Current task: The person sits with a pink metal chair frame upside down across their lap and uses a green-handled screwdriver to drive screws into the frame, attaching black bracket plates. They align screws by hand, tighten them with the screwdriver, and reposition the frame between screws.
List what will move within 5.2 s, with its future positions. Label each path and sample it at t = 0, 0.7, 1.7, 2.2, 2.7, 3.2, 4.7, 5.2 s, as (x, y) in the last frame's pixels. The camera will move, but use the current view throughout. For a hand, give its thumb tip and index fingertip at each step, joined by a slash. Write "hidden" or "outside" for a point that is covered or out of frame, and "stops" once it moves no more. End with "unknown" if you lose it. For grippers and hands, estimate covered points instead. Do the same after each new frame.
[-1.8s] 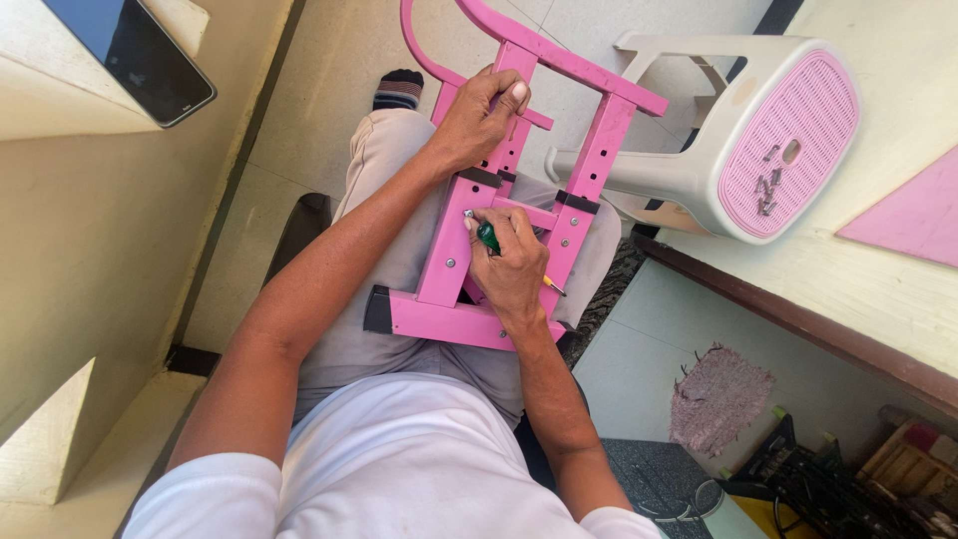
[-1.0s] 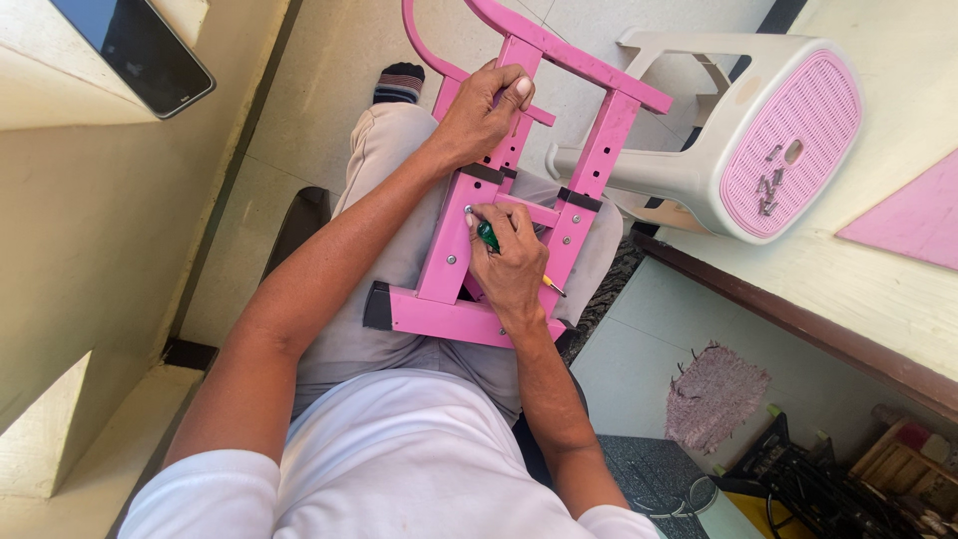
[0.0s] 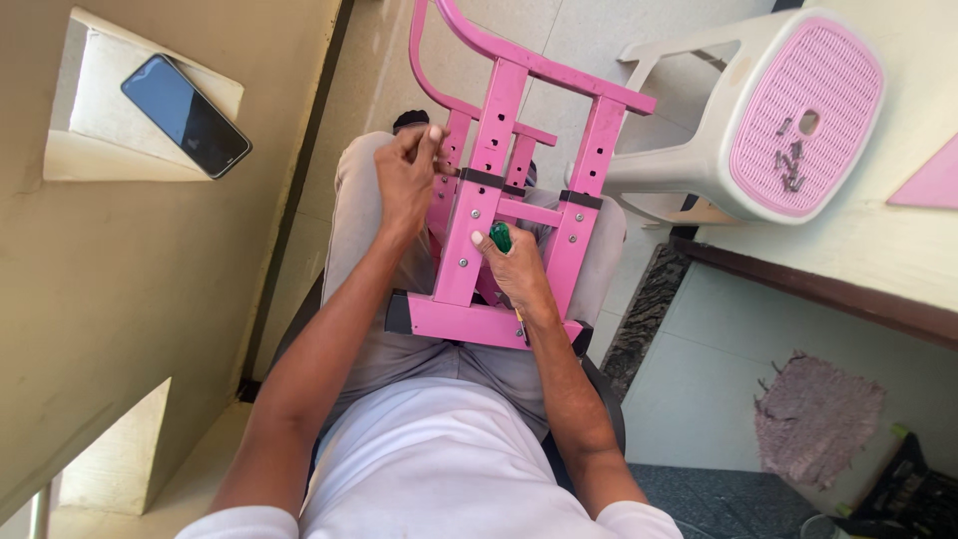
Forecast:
pink metal chair frame: (528, 213) (528, 216) (527, 214) (523, 211) (521, 206) (515, 196) stops
green-handled screwdriver: (506, 259) (507, 265) (507, 263) (500, 260) (507, 258) (508, 222) (495, 214) (496, 215)
silver screw: (476, 214) (476, 214) (476, 214) (476, 214) (476, 214) (476, 214) (464, 199) (465, 197)
left hand: (433, 129)/(444, 135) (459, 214)/(464, 220) (444, 204)/(458, 211) (448, 210)/(462, 217) (449, 202)/(466, 210) (450, 194)/(466, 206) (462, 203)/(469, 202) (458, 195)/(466, 205)
right hand: (470, 232)/(479, 249) (472, 241)/(475, 254) (469, 239)/(473, 252) (462, 230)/(468, 246) (471, 230)/(485, 219) (556, 242)/(539, 209) (527, 236)/(516, 206) (529, 241)/(519, 211)

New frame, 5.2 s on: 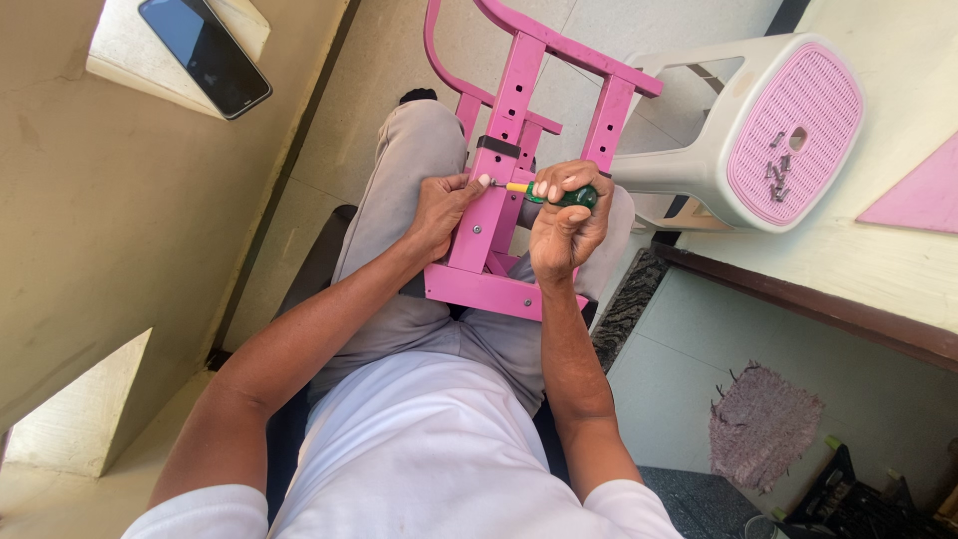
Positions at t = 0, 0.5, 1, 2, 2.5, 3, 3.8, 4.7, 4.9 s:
green-handled screwdriver: (545, 192) (553, 193) (554, 186) (570, 171) (565, 170) (548, 166) (524, 205) stops
right hand: (578, 219)/(566, 190) (602, 218)/(583, 190) (605, 205)/(588, 179) (609, 153)/(622, 134) (596, 156)/(631, 124) (564, 165)/(583, 127) (486, 185)/(493, 171) (482, 177)/(492, 166) (484, 172)/(491, 161)

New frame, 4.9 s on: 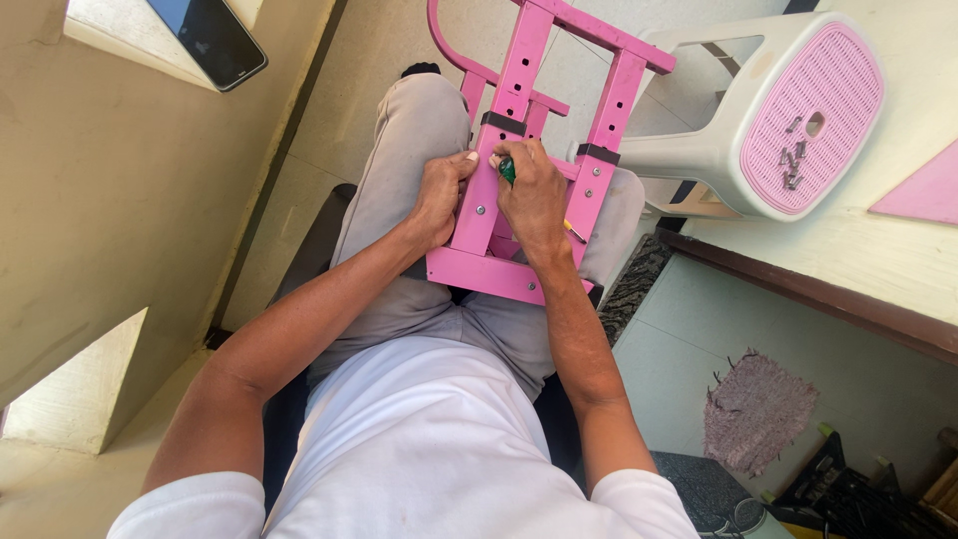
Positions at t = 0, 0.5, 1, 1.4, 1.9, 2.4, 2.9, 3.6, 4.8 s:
right hand: (489, 155)/(497, 143) (495, 162)/(498, 152) (490, 161)/(497, 151) (485, 154)/(494, 146) (484, 154)/(502, 156) (476, 144)/(509, 167) (489, 159)/(496, 150) (488, 154)/(490, 143) (486, 168)/(495, 150)

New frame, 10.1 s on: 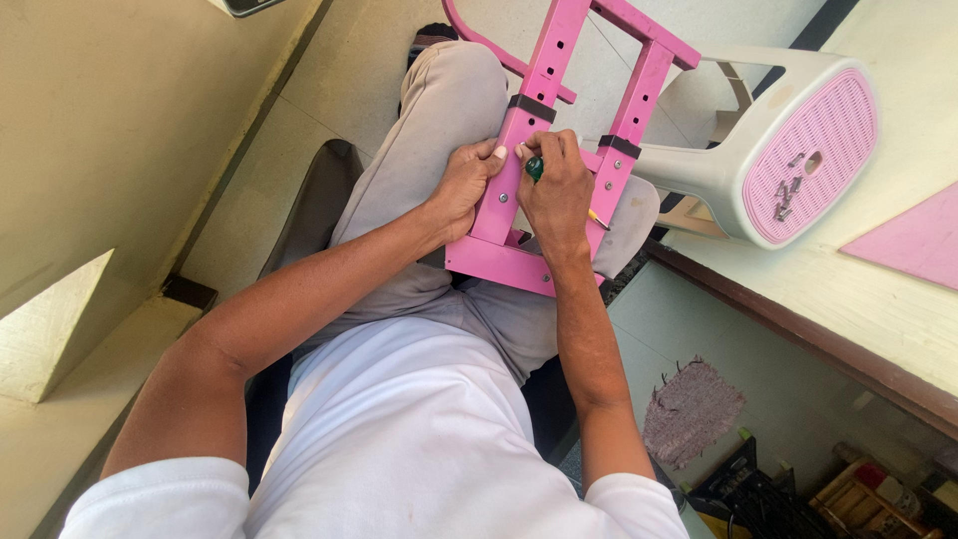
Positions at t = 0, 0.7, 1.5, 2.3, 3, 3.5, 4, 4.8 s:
green-handled screwdriver: (552, 183) (637, 189) (582, 168) (588, 134) (595, 161) (585, 157) (595, 158) (588, 155)
right hand: (517, 146)/(528, 140) (647, 167)/(643, 145) (663, 177)/(615, 172) (639, 131)/(624, 102) (620, 144)/(658, 138) (606, 152)/(650, 124) (628, 139)/(652, 140) (606, 148)/(639, 118)

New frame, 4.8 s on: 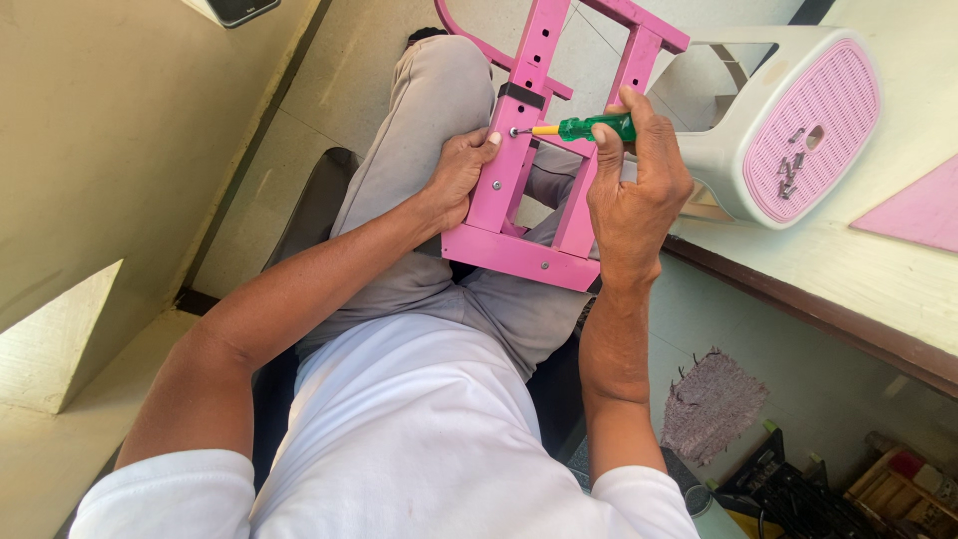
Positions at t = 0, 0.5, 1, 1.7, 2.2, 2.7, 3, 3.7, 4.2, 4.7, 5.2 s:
green-handled screwdriver: (575, 129) (567, 137) (561, 136) (556, 142) (566, 137) (562, 130) (561, 133) (555, 131) (567, 134) stops
right hand: (592, 120)/(622, 87) (576, 115)/(588, 115) (564, 142)/(584, 112) (557, 146)/(564, 117) (570, 141)/(583, 101) (556, 127)/(575, 86) (563, 143)/(575, 90) (552, 139)/(568, 112) (588, 146)/(573, 101) (558, 121)/(586, 95) (570, 134)/(579, 108)

